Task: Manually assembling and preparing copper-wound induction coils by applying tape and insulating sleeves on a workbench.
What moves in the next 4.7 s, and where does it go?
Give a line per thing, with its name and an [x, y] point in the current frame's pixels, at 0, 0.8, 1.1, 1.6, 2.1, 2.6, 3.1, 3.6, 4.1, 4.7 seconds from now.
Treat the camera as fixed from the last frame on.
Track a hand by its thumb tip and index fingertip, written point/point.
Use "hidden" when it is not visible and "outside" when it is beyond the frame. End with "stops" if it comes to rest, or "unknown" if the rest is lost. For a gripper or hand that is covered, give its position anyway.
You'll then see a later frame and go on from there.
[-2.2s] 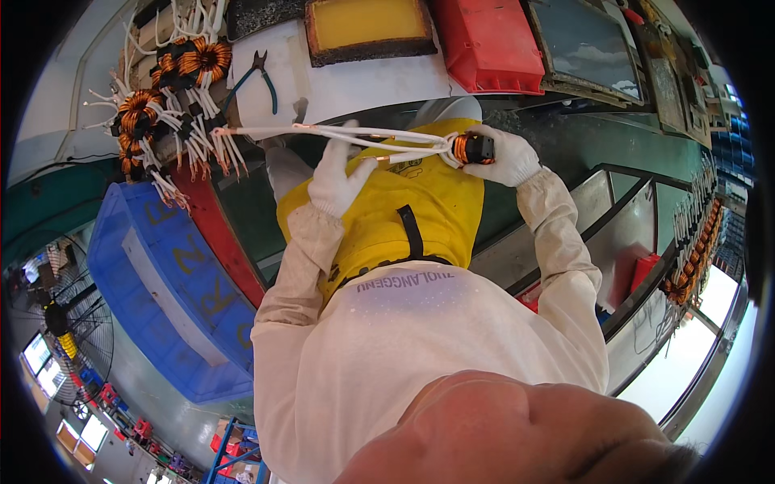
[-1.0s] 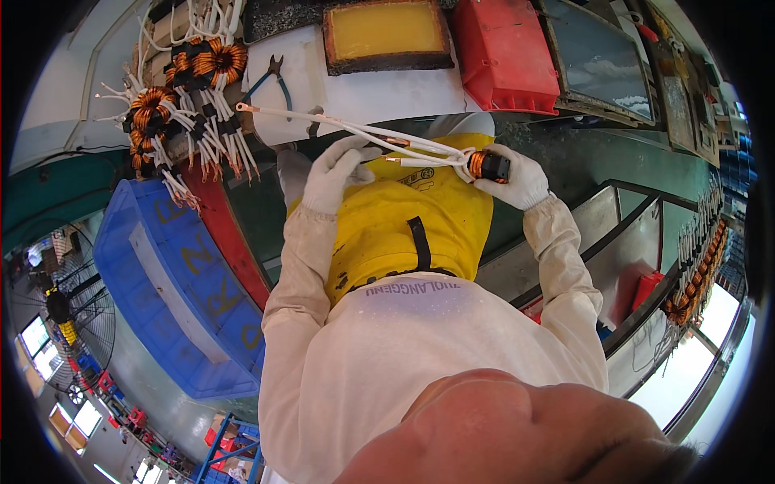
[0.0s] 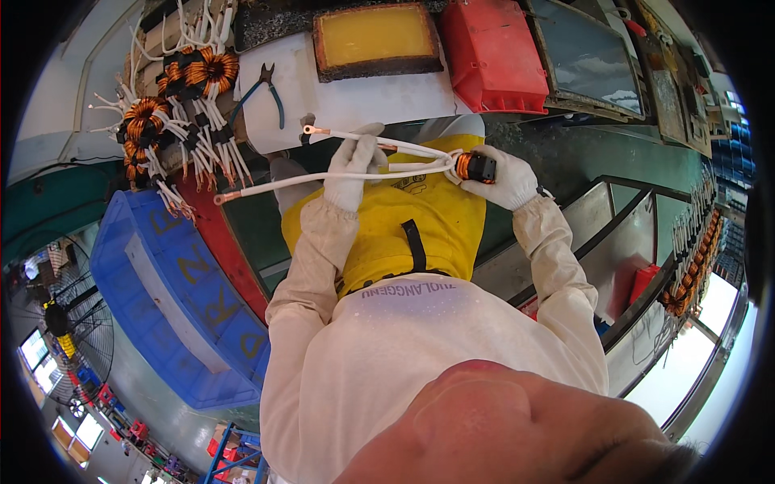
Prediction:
copper-wound toroidal coil with white sleeved leads: [472, 167] [479, 156] [479, 156] [476, 157] [474, 159] [475, 155] [476, 153] [480, 168] [541, 96] [513, 29]
left hand: [371, 136]/[376, 127] [437, 186]/[451, 190] [393, 200]/[408, 206] [231, 115]/[262, 97] [232, 106]/[254, 104] [362, 166]/[383, 177] [418, 191]/[433, 198] [416, 194]/[429, 193] [359, 140]/[388, 132] [423, 73]/[442, 80]
right hand: [466, 186]/[477, 153] [467, 173]/[484, 146] [469, 172]/[484, 144] [465, 176]/[483, 146] [461, 175]/[480, 146] [464, 173]/[481, 147] [464, 171]/[483, 141] [476, 187]/[487, 152] [523, 119]/[551, 81] [510, 55]/[526, 19]

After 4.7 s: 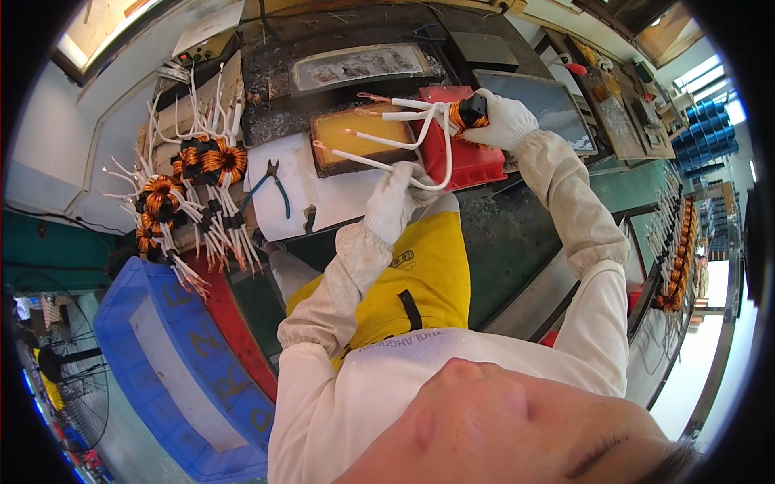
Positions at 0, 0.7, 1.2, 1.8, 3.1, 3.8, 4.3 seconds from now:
copper-wound toroidal coil with white sleeved leads: [466, 113] [448, 106] [442, 106] [454, 104] [469, 105] [467, 104] [451, 88]
left hand: [402, 163]/[418, 167] [405, 165]/[401, 146] [400, 165]/[397, 146] [384, 145]/[397, 133] [392, 130]/[407, 132] [381, 95]/[396, 94] [378, 76]/[387, 67]
right hand: [467, 135]/[476, 100] [453, 130]/[465, 95] [444, 130]/[459, 94] [456, 129]/[471, 92] [465, 124]/[483, 88] [473, 120]/[475, 70] [450, 93]/[454, 52]

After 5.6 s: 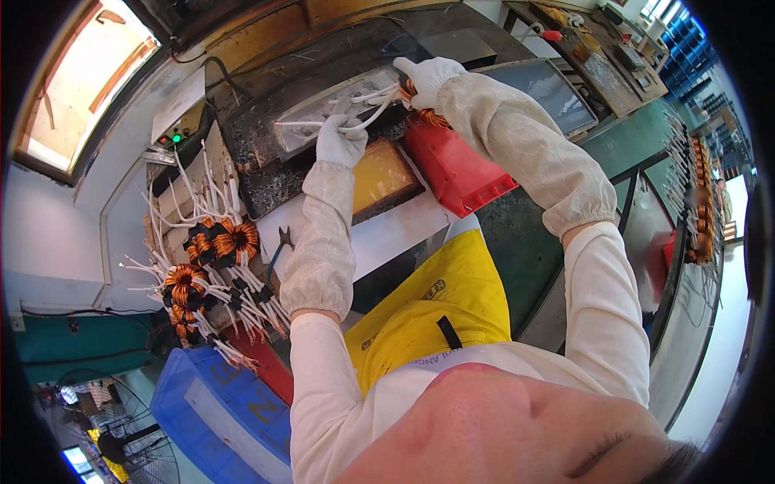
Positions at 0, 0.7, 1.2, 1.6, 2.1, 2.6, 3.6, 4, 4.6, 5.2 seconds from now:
copper-wound toroidal coil with white sleeved leads: [415, 94] [415, 93] [414, 93] [418, 95] [420, 93] [421, 92] [420, 96] [430, 100] [464, 114] [481, 129]
left hand: [345, 116]/[349, 103] [345, 116]/[351, 101] [344, 117]/[352, 105] [346, 114]/[352, 106] [350, 113]/[356, 104] [351, 114]/[358, 103] [344, 113]/[352, 100] [348, 103]/[352, 99] [325, 201]/[333, 189] [342, 268]/[333, 253]
right hand: [412, 104]/[399, 65] [412, 102]/[400, 64] [412, 103]/[400, 65] [415, 100]/[401, 63] [423, 97]/[402, 60] [425, 95]/[401, 57] [421, 102]/[415, 65] [430, 110]/[429, 70] [463, 126]/[474, 85] [473, 146]/[499, 113]

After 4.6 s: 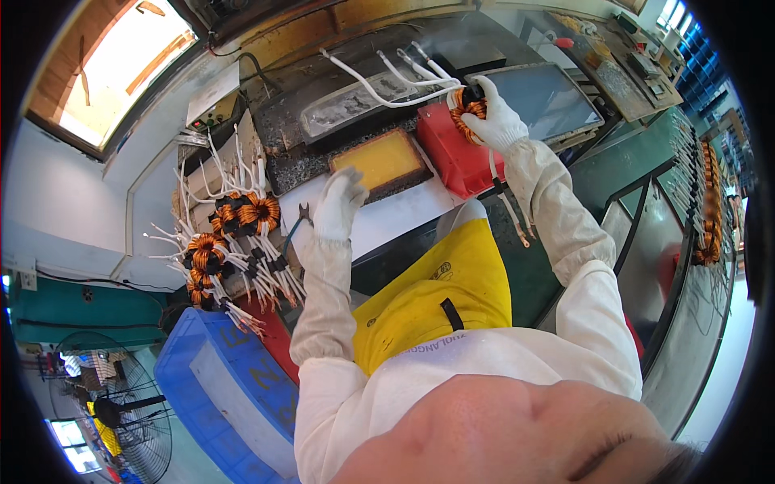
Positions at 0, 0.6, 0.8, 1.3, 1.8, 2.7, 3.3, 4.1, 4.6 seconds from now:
copper-wound toroidal coil with white sleeved leads: [467, 106] [482, 119] [482, 120] [482, 118] [487, 119] [469, 105] [463, 104] stops
left hand: [342, 179]/[350, 170] [354, 247]/[348, 233] [357, 245]/[349, 235] [358, 236]/[351, 233] [363, 240]/[357, 239] [442, 100]/[440, 65] [432, 80]/[426, 55] [445, 81]/[439, 49] [408, 112]/[395, 74]
right hand: [466, 116]/[476, 81] [475, 134]/[498, 105] [474, 134]/[499, 104] [474, 129]/[499, 101] [480, 132]/[507, 104] [462, 126]/[483, 94] [456, 127]/[474, 93] stops

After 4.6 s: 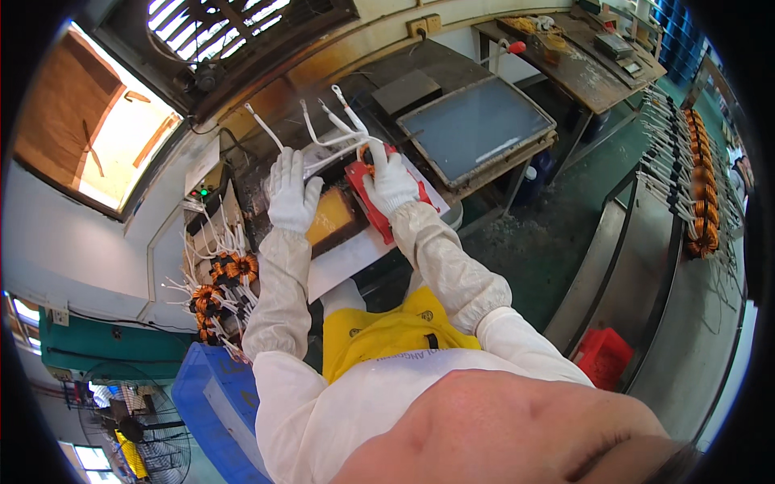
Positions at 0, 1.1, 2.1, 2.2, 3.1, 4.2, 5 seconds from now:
left hand: [317, 181]/[298, 153] [300, 161]/[283, 136] [297, 153]/[296, 137] [298, 153]/[301, 143] [319, 148]/[321, 151] [299, 155]/[303, 145] [391, 199]/[395, 184]
right hand: [369, 179]/[374, 143] [373, 178]/[382, 140] [377, 178]/[384, 140] [376, 178]/[384, 140] [372, 172]/[377, 136] [378, 180]/[390, 144] [377, 178]/[384, 153]

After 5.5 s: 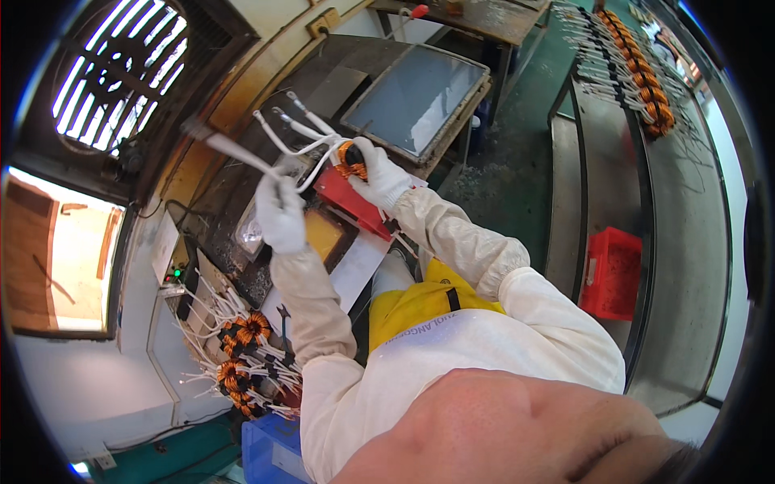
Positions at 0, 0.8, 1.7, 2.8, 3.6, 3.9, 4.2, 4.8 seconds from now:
copper-wound toroidal coil with white sleeved leads: [351, 159] [355, 159] [364, 174] [367, 186] [356, 184] [362, 175] [364, 171] [365, 165]
left hand: [291, 180]/[284, 169] [378, 206]/[362, 192] [387, 203]/[379, 202] [359, 210]/[383, 211] [342, 229]/[337, 198] [332, 211]/[339, 182] [331, 203]/[337, 176] [329, 191]/[337, 167]
right hand: [354, 179]/[356, 144] [358, 178]/[367, 135] [375, 173]/[390, 144] [365, 152]/[363, 157] [350, 143]/[361, 145] [362, 130]/[371, 135] [363, 125]/[372, 130] [364, 119]/[371, 127]

